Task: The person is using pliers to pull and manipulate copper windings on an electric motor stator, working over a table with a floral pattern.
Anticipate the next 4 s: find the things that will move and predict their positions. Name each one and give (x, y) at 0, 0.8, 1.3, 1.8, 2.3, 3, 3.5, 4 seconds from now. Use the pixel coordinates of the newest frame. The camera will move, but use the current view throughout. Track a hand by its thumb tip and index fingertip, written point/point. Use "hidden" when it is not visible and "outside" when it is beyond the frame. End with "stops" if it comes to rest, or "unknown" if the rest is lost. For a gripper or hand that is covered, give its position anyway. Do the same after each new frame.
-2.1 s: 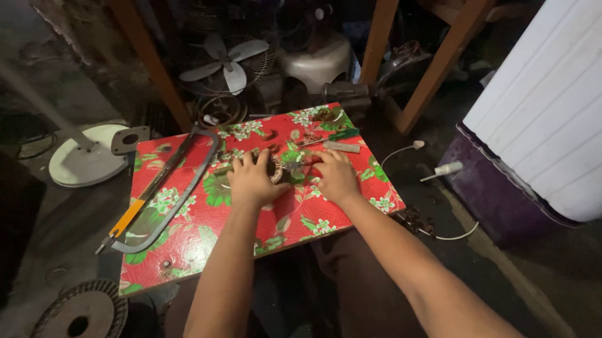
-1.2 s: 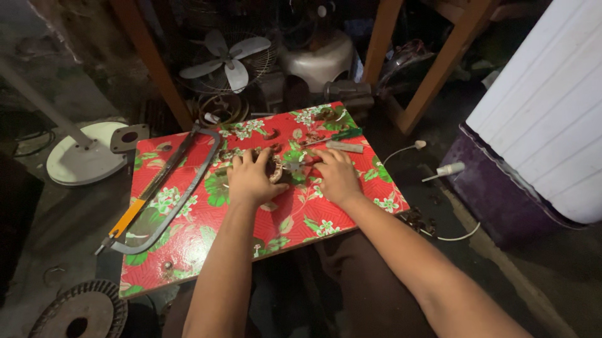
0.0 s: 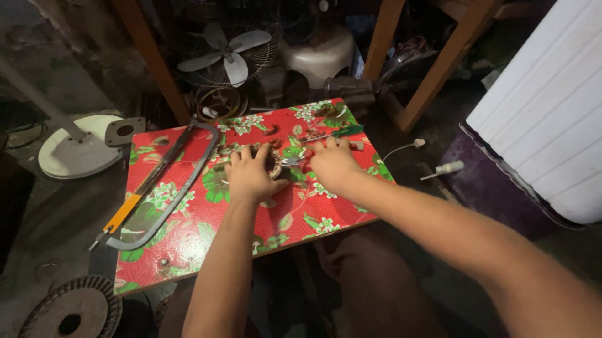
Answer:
right hand: (326, 174)/(324, 167) (306, 165)/(301, 152) (309, 153)/(304, 148) (326, 168)/(323, 155) (316, 176)/(318, 153) (314, 177)/(309, 153) (310, 178)/(315, 155) (312, 176)/(314, 154)

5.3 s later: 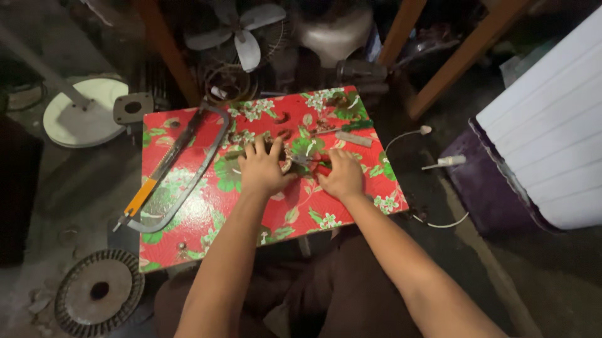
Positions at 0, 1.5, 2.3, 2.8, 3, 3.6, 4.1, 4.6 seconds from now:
left hand: (295, 179)/(279, 137) (298, 163)/(277, 137) (288, 156)/(275, 140) (280, 159)/(276, 138) stops
right hand: (319, 173)/(329, 152) (320, 165)/(332, 149) (318, 170)/(327, 152) (318, 170)/(327, 151) (318, 170)/(330, 152) (326, 172)/(319, 160) (329, 167)/(320, 160) (328, 159)/(320, 155)

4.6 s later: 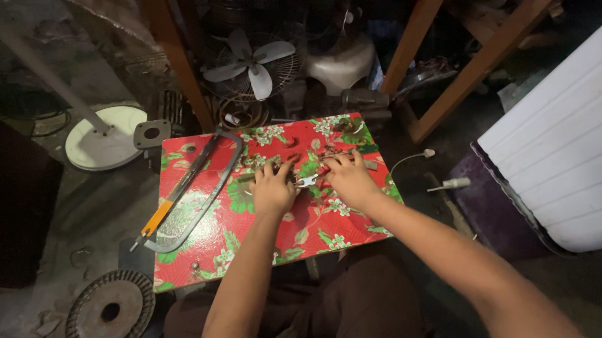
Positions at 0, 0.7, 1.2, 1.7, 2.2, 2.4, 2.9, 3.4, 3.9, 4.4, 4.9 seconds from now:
red-handled pliers: (317, 178) (317, 176) (308, 181) (316, 177) (304, 178) (307, 178) (316, 176) (317, 180) (325, 169) stops
right hand: (339, 184)/(332, 179) (343, 186)/(341, 183) (323, 185)/(326, 176) (341, 186)/(338, 179) (331, 184)/(321, 171) (312, 176)/(312, 170) (341, 182)/(339, 172) (335, 192)/(332, 166) (330, 181)/(339, 167) stops

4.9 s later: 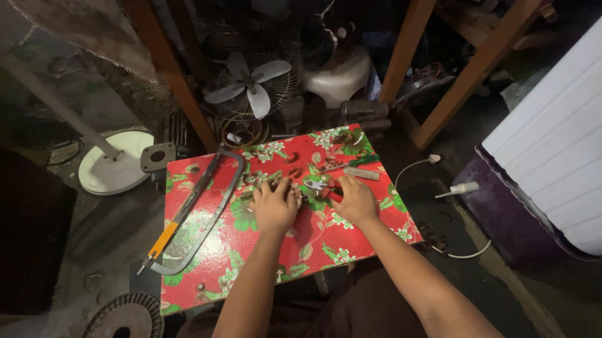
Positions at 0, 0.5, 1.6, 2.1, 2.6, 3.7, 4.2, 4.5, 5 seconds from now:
left hand: (291, 194)/(286, 178) (290, 194)/(286, 178) (289, 198)/(287, 178) (291, 190)/(286, 177) (292, 190)/(285, 177) (291, 196)/(288, 192) (287, 194)/(283, 186) (285, 192)/(280, 184) (273, 172)/(267, 169)
right hand: (331, 201)/(341, 178) (316, 201)/(317, 189) (305, 197)/(303, 192) (307, 197)/(308, 193) (308, 199)/(305, 192) (307, 197)/(307, 193) (305, 196)/(302, 188) stops

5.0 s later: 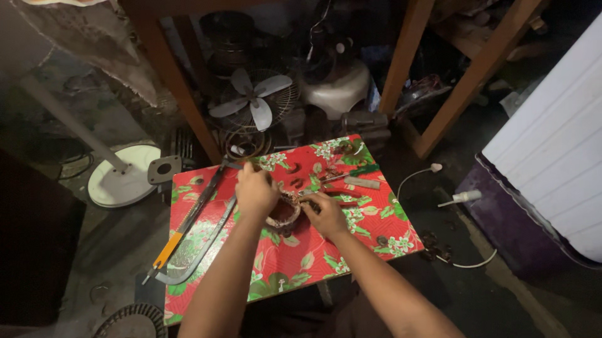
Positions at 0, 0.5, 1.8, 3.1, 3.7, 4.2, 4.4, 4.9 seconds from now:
motor stator with copper windings: (282, 210) (286, 209) (288, 204) (296, 202) stops
left hand: (274, 182)/(268, 179) (291, 200)/(287, 201) (290, 201)/(288, 200) (299, 204)/(301, 195) (297, 203)/(298, 198) (294, 198)/(294, 196) (296, 197)/(293, 194) (297, 203)/(295, 195)
right hand: (303, 205)/(302, 198) (304, 204)/(302, 197) (302, 201)/(298, 188) (312, 193)/(311, 192) (312, 192)/(313, 193) (325, 186)/(321, 192) (328, 189)/(335, 185) (314, 194)/(314, 190)

